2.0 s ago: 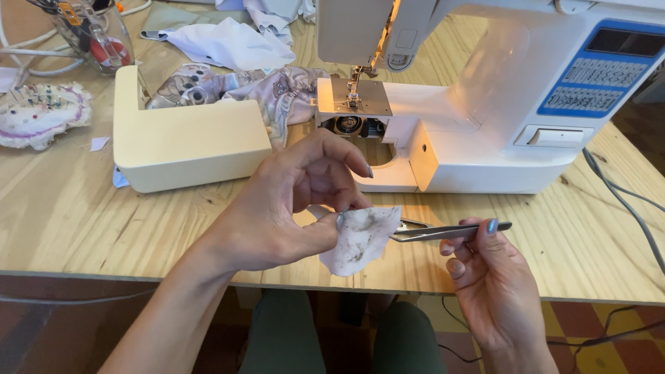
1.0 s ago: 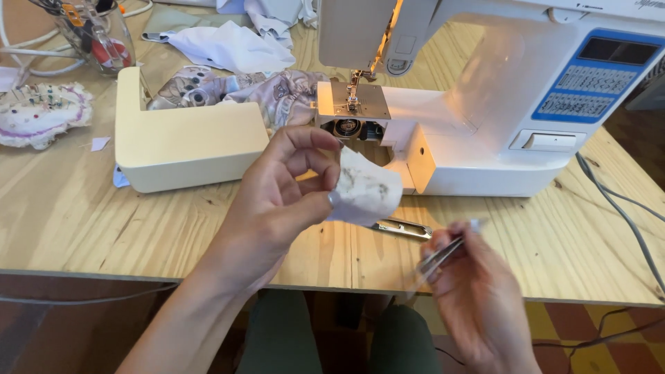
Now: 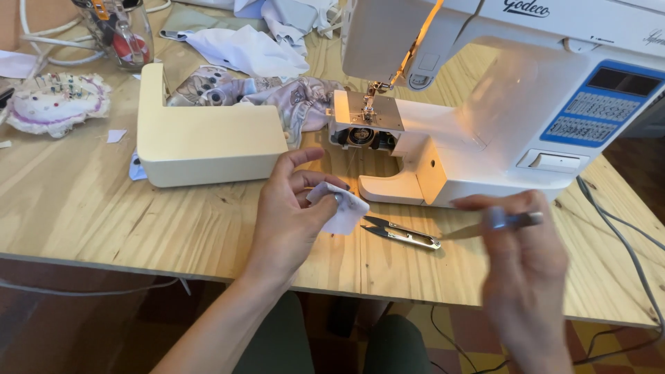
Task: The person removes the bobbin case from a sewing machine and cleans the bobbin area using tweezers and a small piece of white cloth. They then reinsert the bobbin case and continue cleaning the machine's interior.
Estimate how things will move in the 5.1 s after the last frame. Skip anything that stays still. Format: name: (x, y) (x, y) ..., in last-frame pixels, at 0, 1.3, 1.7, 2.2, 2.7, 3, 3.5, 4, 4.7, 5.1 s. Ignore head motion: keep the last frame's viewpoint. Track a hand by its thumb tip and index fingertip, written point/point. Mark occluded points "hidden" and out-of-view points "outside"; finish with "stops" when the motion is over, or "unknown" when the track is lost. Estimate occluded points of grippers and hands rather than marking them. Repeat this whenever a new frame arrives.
small white cloth scrap: (341, 207) (368, 218) (371, 214) (349, 227) (325, 157) (323, 144) (324, 146) (345, 163) (321, 158) (380, 147)
metal tweezers: (490, 225) (445, 272) (430, 306) (421, 289) (358, 187) (348, 176) (349, 138) (371, 183) (343, 203) (402, 192)
left hand: (336, 198)/(324, 154) (366, 208)/(360, 195) (377, 214)/(366, 203) (354, 217)/(347, 200) (312, 205)/(307, 184) (315, 209)/(311, 189) (318, 215)/(320, 197) (321, 212)/(322, 196) (323, 211)/(324, 197) (346, 192)/(343, 171)
right hand: (496, 213)/(458, 207) (485, 294)/(453, 269) (433, 310)/(422, 281) (423, 288)/(413, 265) (356, 185)/(351, 176) (338, 162)/(334, 153) (342, 143)/(340, 140) (363, 188)/(364, 188) (345, 212)/(338, 200) (397, 184)/(391, 176)

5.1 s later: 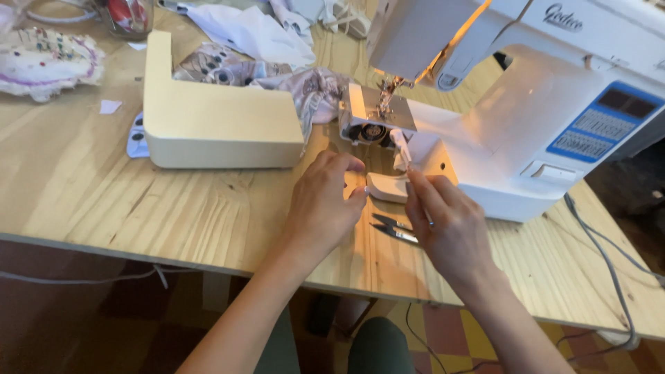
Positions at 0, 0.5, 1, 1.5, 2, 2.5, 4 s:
small white cloth scrap: (400, 149) (393, 140) (394, 144) (402, 145) (410, 143) (413, 148) (387, 145)
metal tweezers: (419, 194) (397, 160) (398, 160) (417, 195) (431, 188) (424, 182) (385, 164)
left hand: (361, 191)/(359, 170) (350, 181)/(352, 167) (353, 190)/(354, 174) (350, 191)/(356, 175) (353, 186)/(349, 172) (362, 147)/(355, 150) (346, 167)/(351, 143)
right hand: (414, 187)/(409, 178) (391, 166)/(391, 150) (395, 176)/(392, 155) (416, 217)/(415, 193) (431, 191)/(423, 179) (419, 182)/(414, 171) (383, 167)/(386, 158)

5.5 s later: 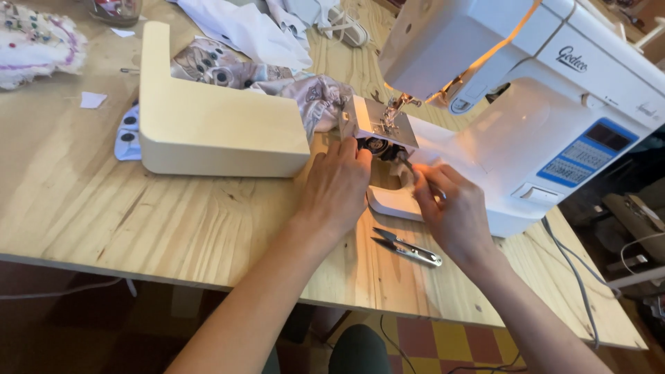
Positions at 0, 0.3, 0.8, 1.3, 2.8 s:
small white cloth scrap: (402, 168) (394, 182) (393, 160) (393, 171) (456, 171)
metal tweezers: (424, 179) (434, 208) (398, 174) (420, 188) (497, 214)
left hand: (351, 183)/(357, 172) (351, 183)/(358, 171) (351, 183)/(357, 163) (353, 183)/(360, 157) (375, 180)/(355, 178)
right hand: (416, 175)/(411, 174) (429, 210)/(418, 197) (398, 190)/(394, 180) (417, 195)/(410, 189) (488, 217)/(480, 200)

